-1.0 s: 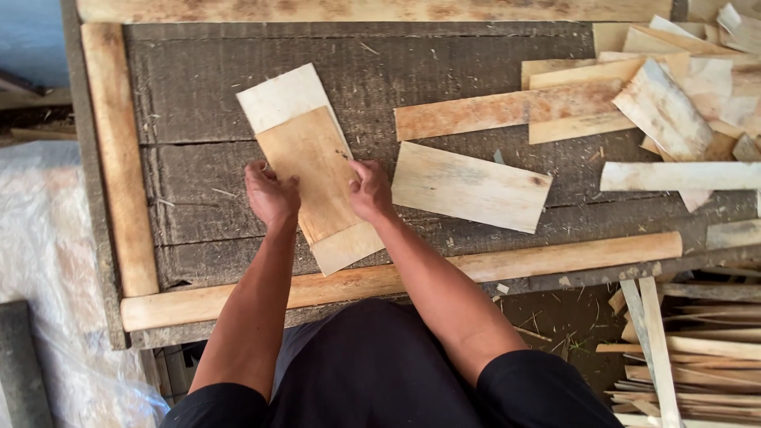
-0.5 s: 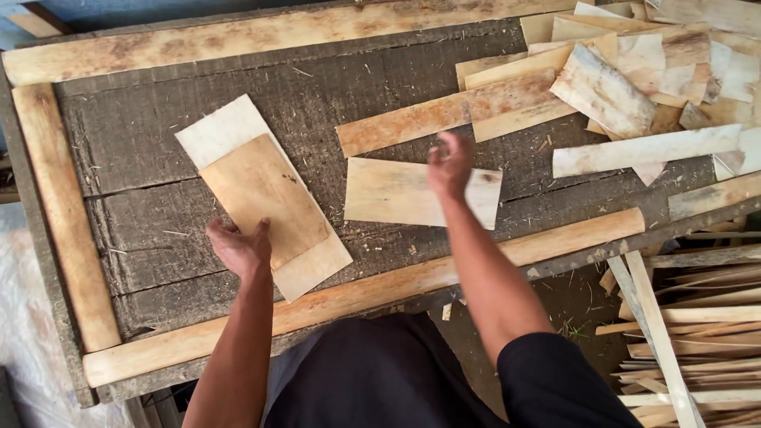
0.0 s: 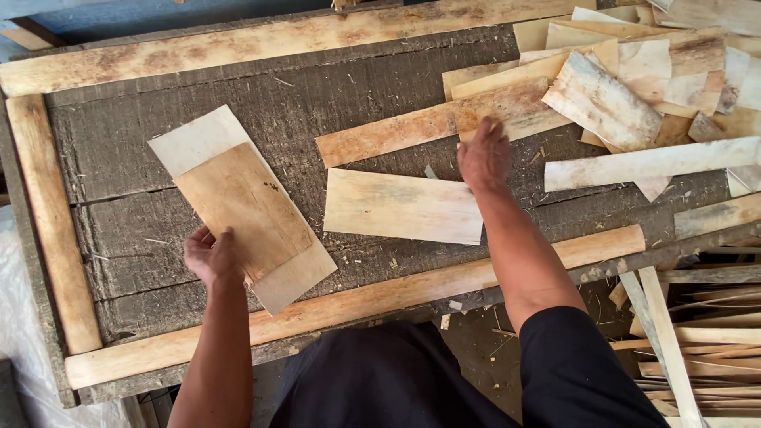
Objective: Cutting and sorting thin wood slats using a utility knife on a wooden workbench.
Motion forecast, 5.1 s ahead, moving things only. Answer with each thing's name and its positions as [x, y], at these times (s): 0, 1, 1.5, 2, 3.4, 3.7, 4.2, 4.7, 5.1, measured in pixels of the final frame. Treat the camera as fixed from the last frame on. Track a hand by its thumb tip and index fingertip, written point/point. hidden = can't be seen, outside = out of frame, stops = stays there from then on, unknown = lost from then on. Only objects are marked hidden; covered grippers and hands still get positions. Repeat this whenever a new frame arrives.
short tan wood slat: [243, 210] [324, 186] [317, 185] [308, 190] [310, 157] [274, 173] [252, 206] [256, 199] [256, 191]
wide pale white wood slat: [243, 209] [318, 197] [303, 198] [282, 204] [282, 204] [282, 204] [282, 204] [349, 169] [429, 142]
yellowish wood slat with orange marks: [526, 97] [545, 137] [581, 113] [626, 82] [242, 214] [247, 212] [242, 215] [247, 207] [245, 196]
long narrow orange wood strip: [433, 122] [486, 121] [448, 127] stops
left hand: [229, 227]/[210, 226] [296, 195]/[285, 190] [291, 195]/[283, 190] [282, 204]/[281, 204] [241, 244]/[214, 231] [241, 243]/[219, 227] [242, 242]/[212, 231] [242, 236]/[214, 224] [237, 226]/[209, 212]
right hand: [460, 145]/[491, 120] [521, 147]/[522, 149] unknown

